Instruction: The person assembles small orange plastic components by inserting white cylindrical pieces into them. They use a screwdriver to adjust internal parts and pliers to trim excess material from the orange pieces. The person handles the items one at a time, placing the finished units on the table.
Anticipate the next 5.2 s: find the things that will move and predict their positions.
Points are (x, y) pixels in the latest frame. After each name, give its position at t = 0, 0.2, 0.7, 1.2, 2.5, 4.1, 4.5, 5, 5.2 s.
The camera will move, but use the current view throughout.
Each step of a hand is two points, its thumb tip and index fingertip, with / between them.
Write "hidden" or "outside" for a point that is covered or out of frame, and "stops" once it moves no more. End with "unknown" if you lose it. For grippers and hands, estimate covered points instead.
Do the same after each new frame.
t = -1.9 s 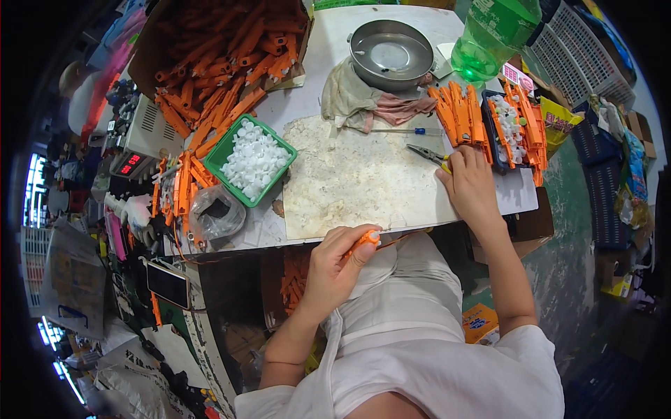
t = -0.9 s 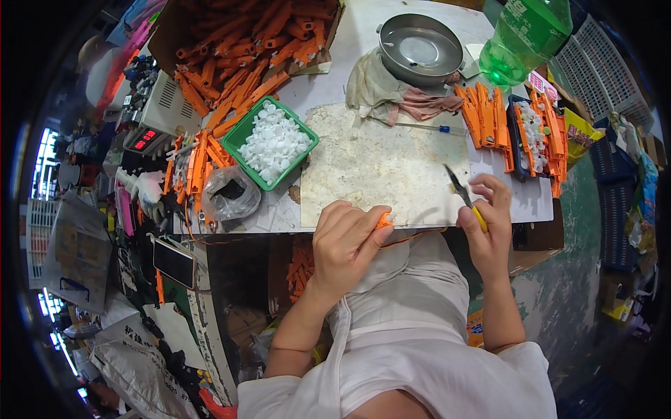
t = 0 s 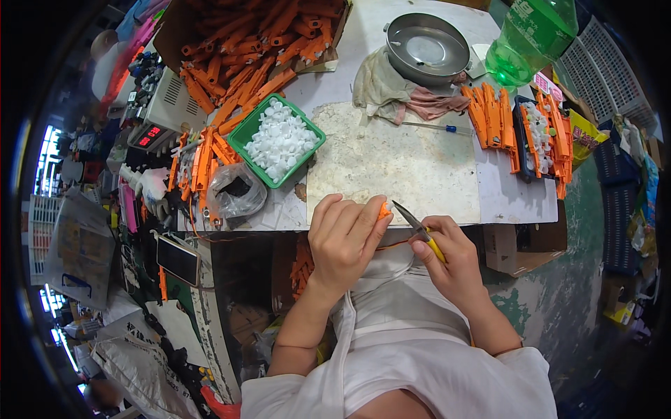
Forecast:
yellow-handled pliers: (421, 231) (421, 229) (426, 251) (442, 180) (458, 280) (434, 262) (435, 260) (435, 222) (459, 164)
orange plastic component: (384, 212) (378, 210) (381, 246) (348, 242) (388, 261) (381, 237) (379, 234) (355, 237) (325, 230)
left hand: (385, 215)/(381, 198) (381, 213)/(377, 197) (383, 248)/(389, 242) (324, 200)/(351, 196) (384, 243)/(410, 241) (390, 250)/(387, 221) (385, 244)/(388, 224) (345, 206)/(362, 199) (289, 196)/(315, 181)
right hand: (413, 246)/(421, 242) (410, 245)/(423, 237) (417, 266)/(437, 252) (435, 192)/(451, 190) (473, 282)/(464, 300) (424, 278)/(429, 280) (420, 278)/(433, 283) (430, 237)/(450, 232) (458, 186)/(472, 177)

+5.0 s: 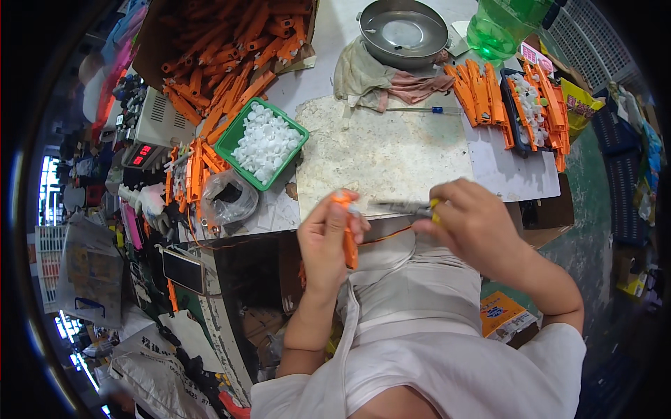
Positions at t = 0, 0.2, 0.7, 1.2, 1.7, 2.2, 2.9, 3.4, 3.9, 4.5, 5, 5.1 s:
yellow-handled pliers: (421, 208) (443, 144) (445, 128) stops
orange plastic component: (347, 230) (318, 226) (364, 216) (379, 194) (377, 179) (434, 73) (427, 78) (428, 77) (311, 210) hidden hidden hidden
yellow test plug with wire: hidden hidden hidden (454, 258) (418, 227) (452, 120) (444, 121) (419, 165) (377, 232) (436, 238) (407, 162) (401, 161)
left hand: (333, 200)/(352, 192) (279, 196)/(304, 178) (360, 228)/(360, 182) (402, 216)/(362, 156) (405, 199)/(351, 141) (386, 166)/(346, 132) (390, 171)/(385, 149) (392, 171)/(391, 152) (402, 168)/(399, 148) (291, 38)/(280, 37) (313, 82)/(305, 97) (323, 83)/(312, 98)
right hand: (426, 224)/(447, 217) (451, 168)/(465, 157) (447, 201)/(448, 196) (436, 252)/(440, 239) (392, 224)/(412, 211) (431, 110)/(447, 115) (425, 109)/(445, 122) (424, 108)/(442, 121) (352, 242)/(363, 217) (395, 248)/(411, 233) (379, 173)/(404, 154) (378, 172)/(404, 158)

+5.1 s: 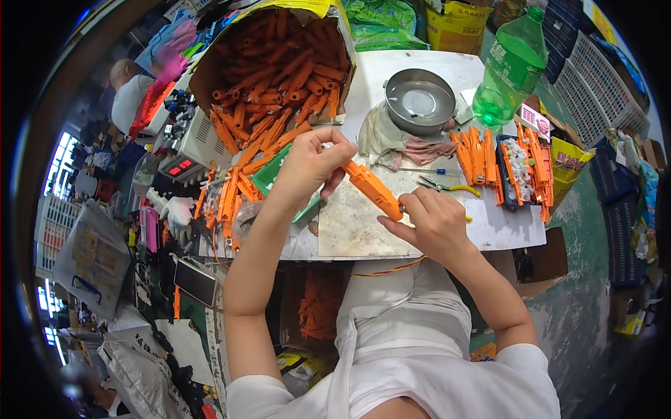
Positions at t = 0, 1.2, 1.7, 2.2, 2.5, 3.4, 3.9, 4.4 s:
orange plastic component: (371, 189) (393, 197) (366, 214) (384, 232) (395, 240) (396, 256) (394, 230) (406, 229)
yellow test plug with wire: (405, 212) (419, 241) (473, 283) hidden hidden hidden hidden hidden
blue-handled screwdriver: (429, 171) (429, 171) (429, 171) (437, 168) (427, 217) (434, 227) (436, 222) (449, 225)
left hand: (353, 144)/(343, 155) (409, 211)/(393, 180) (383, 222)/(368, 196) (397, 247)/(384, 208) (403, 257)/(398, 218) (400, 278)/(405, 237) (402, 251)/(398, 210) (411, 249)/(413, 209)
right hand: (386, 219)/(408, 209) (400, 234)/(417, 229) (466, 262)/(474, 256) (449, 175)/(449, 169) (441, 227)/(438, 220) (451, 229)/(440, 233) (455, 230)/(447, 226) (465, 235)/(456, 232)

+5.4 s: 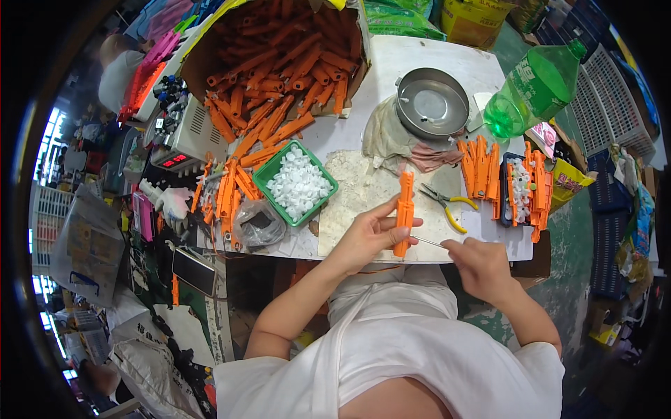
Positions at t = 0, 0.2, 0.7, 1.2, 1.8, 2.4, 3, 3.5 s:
orange plastic component: (404, 214) (386, 209) (408, 229) (390, 211) (386, 218) (389, 222) stops
blue-handled screwdriver: (438, 245) (429, 244) (443, 185) (427, 212) (431, 220) (434, 227) (430, 235) (431, 236)
left hand: (409, 227)/(407, 194) (390, 220)/(390, 190) (403, 228)/(419, 216) (397, 228)/(392, 195) (388, 232)/(387, 200) (376, 237)/(390, 206) (379, 235)/(390, 208) (374, 238)/(389, 210)
right hand: (458, 257)/(446, 245) (446, 260)/(440, 245) (433, 189)/(426, 189) (422, 224)/(423, 215) (441, 234)/(441, 219) (443, 240)/(442, 226) (439, 247)/(436, 234) (439, 250)/(437, 236)

